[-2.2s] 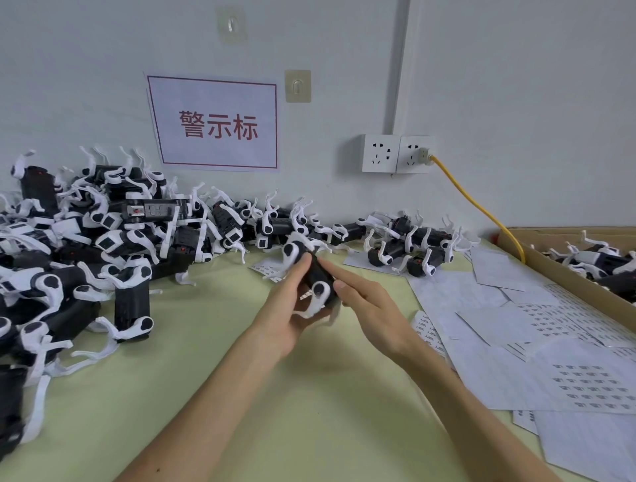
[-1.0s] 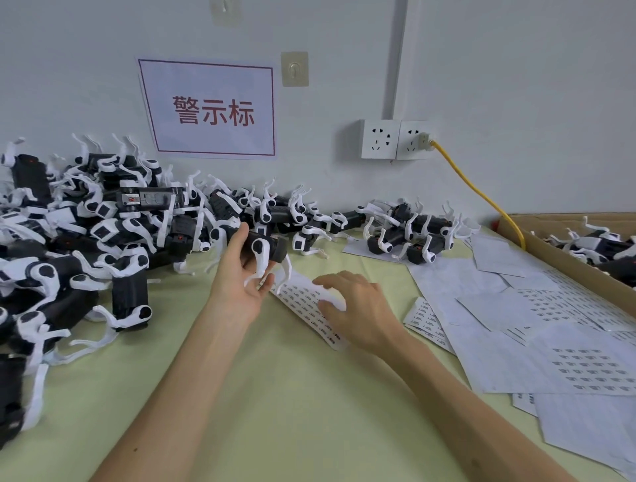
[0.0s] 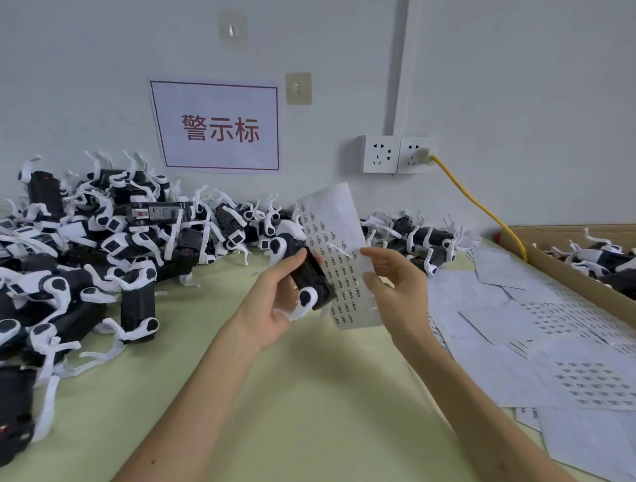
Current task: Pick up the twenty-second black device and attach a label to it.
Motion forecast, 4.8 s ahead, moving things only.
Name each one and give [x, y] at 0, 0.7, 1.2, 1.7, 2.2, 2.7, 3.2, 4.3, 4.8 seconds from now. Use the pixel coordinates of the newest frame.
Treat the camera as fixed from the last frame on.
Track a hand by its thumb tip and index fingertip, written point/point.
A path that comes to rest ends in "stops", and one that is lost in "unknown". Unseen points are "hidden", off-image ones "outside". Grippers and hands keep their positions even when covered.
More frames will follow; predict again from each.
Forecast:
black device with white legs: [303, 272] [322, 280] [320, 282] [298, 272] [321, 279] [326, 282] [325, 281] [331, 252] [340, 293]
white label sheet: [340, 256] [345, 277] [339, 311] [308, 296] [285, 284] stops
left hand: [311, 254]/[318, 253] [328, 271]/[346, 264] [334, 271]/[343, 270] [309, 262]/[303, 262] [331, 270]/[338, 265] [335, 273]/[344, 269] [334, 271]/[342, 267] [334, 260]/[337, 254] [328, 259]/[352, 286]
right hand: [368, 279]/[360, 254] [348, 275]/[351, 263] [349, 280]/[346, 286] [370, 270]/[364, 258] [369, 277]/[360, 242] [365, 280]/[358, 247] [358, 271]/[358, 276] [354, 265]/[373, 238] [365, 259]/[366, 243]

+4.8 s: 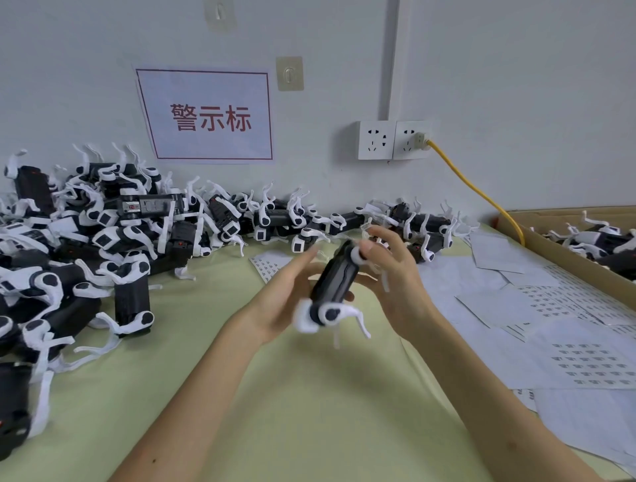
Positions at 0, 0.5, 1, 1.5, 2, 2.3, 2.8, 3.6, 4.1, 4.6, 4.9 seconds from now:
black device with white legs: [335, 281] [314, 271] [321, 269] stops
left hand: [322, 247]/[348, 274] [308, 243]/[336, 257] [318, 247]/[339, 257] [324, 254]/[337, 253] [325, 257]/[336, 254] [326, 257]/[335, 256] [328, 263]/[337, 254] [327, 252]/[349, 260] [325, 252]/[350, 260] [323, 249]/[346, 256] [321, 244]/[343, 259]
right hand: [359, 246]/[360, 230] [381, 241]/[373, 241] [344, 258]/[344, 265] [348, 258]/[346, 265] [347, 261]/[347, 267] [348, 262]/[347, 269] [344, 262]/[348, 270] [341, 257]/[353, 278] [339, 257]/[350, 277] [336, 261]/[348, 278] [343, 254]/[356, 269]

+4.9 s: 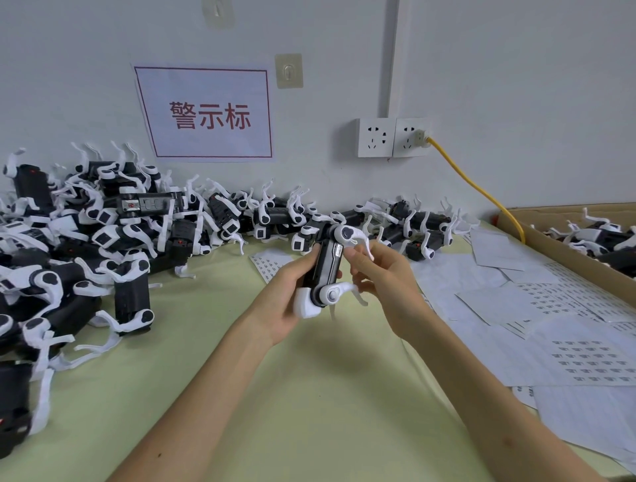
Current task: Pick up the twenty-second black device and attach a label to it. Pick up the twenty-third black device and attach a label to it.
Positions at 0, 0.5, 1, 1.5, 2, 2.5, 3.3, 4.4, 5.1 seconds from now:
black device with white legs: [325, 267] [323, 284] [326, 268] [519, 170] hidden hidden hidden hidden hidden
black device with white legs: [304, 240] [304, 240] [304, 240] [304, 240] [304, 240] [307, 239] [285, 254] [294, 243] [308, 260]
left hand: [321, 242]/[343, 257] [334, 262]/[341, 279] [305, 246]/[309, 260] [279, 257]/[285, 259] [276, 259]/[279, 258] [280, 262]/[283, 259] [320, 244]/[320, 252] [283, 229]/[318, 243] [298, 234]/[335, 262]
right hand: [343, 252]/[356, 267] [345, 260]/[330, 248] [341, 261]/[341, 269] [520, 214]/[480, 214] [336, 262]/[342, 242] [308, 259]/[305, 225] [337, 239]/[318, 243] [305, 267]/[308, 248] [313, 261]/[305, 241]

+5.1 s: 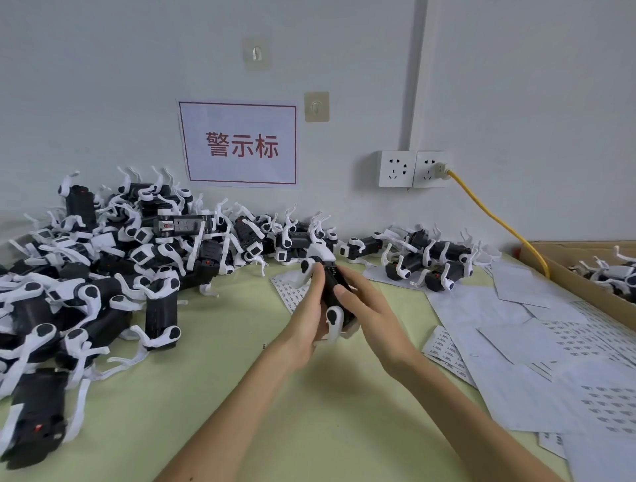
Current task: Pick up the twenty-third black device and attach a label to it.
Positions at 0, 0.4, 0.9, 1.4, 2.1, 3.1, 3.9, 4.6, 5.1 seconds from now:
black device with white legs: [333, 288] [356, 301] [325, 285] [268, 288] [270, 288] [319, 281] [335, 293] [345, 303] [345, 299]
white label sheet: [299, 295] [299, 295] [299, 295] [299, 295] [327, 321] [346, 279] [358, 292] [356, 274] [355, 279]
left hand: [323, 262]/[357, 290] [351, 274]/[372, 295] [309, 258]/[352, 286] [253, 276]/[286, 284] [255, 278]/[289, 286] [305, 250]/[346, 272] [327, 260]/[358, 277] [338, 270]/[366, 285] [336, 270]/[361, 282]
right hand: [335, 289]/[328, 268] [353, 273]/[346, 286] [348, 284]/[330, 266] [332, 333]/[330, 301] [334, 339]/[341, 294] [368, 301]/[361, 274] [355, 279]/[362, 271] [366, 288]/[367, 287] [369, 287]/[367, 284]

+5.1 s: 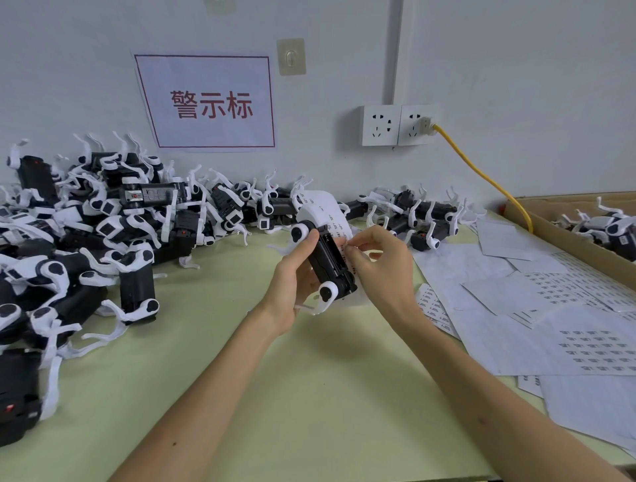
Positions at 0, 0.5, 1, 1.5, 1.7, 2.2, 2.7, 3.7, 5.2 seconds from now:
black device with white legs: [327, 261] [322, 258] [297, 257] [300, 236] [306, 233] [335, 210] [338, 254] [321, 249] [323, 254]
white label sheet: [336, 238] [339, 252] [309, 278] [280, 262] stops
left hand: [316, 232]/[344, 243] [311, 229]/[338, 246] [297, 234]/[301, 254] [292, 219]/[320, 231] [297, 218]/[325, 233] [286, 223]/[318, 249] [320, 232]/[349, 252] [332, 241]/[333, 241] [333, 249]/[330, 242]
right hand: [352, 248]/[351, 246] [349, 253]/[345, 249] [346, 250]/[357, 228] [319, 253]/[341, 220] [325, 246]/[349, 214] [370, 216]/[367, 206] [365, 224]/[361, 206] [341, 239]/[357, 210] [343, 240]/[356, 221]

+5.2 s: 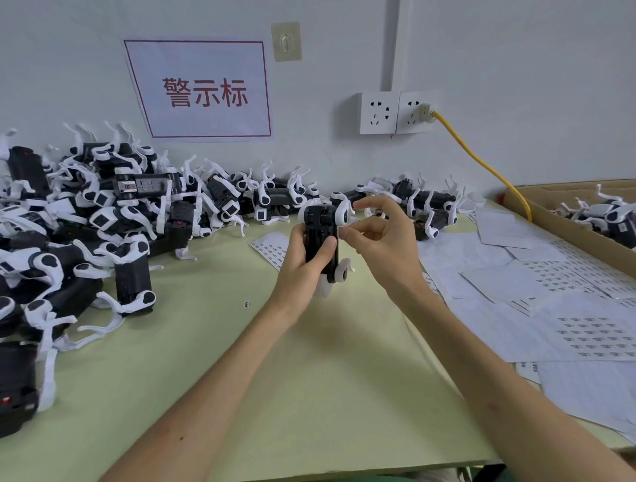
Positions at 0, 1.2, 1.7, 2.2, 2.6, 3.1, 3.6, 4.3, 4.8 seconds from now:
left hand: [331, 239]/[328, 232] [333, 239]/[328, 234] [323, 229]/[341, 236] [317, 226]/[329, 232] [327, 233]/[331, 230] [329, 239]/[328, 233] stops
right hand: [340, 229]/[354, 210] [341, 229]/[353, 214] [333, 223]/[342, 241] [348, 228]/[347, 215] [342, 228]/[350, 208] [343, 226]/[350, 209] [342, 227]/[350, 212] [341, 227]/[350, 214] [341, 228]/[352, 218]

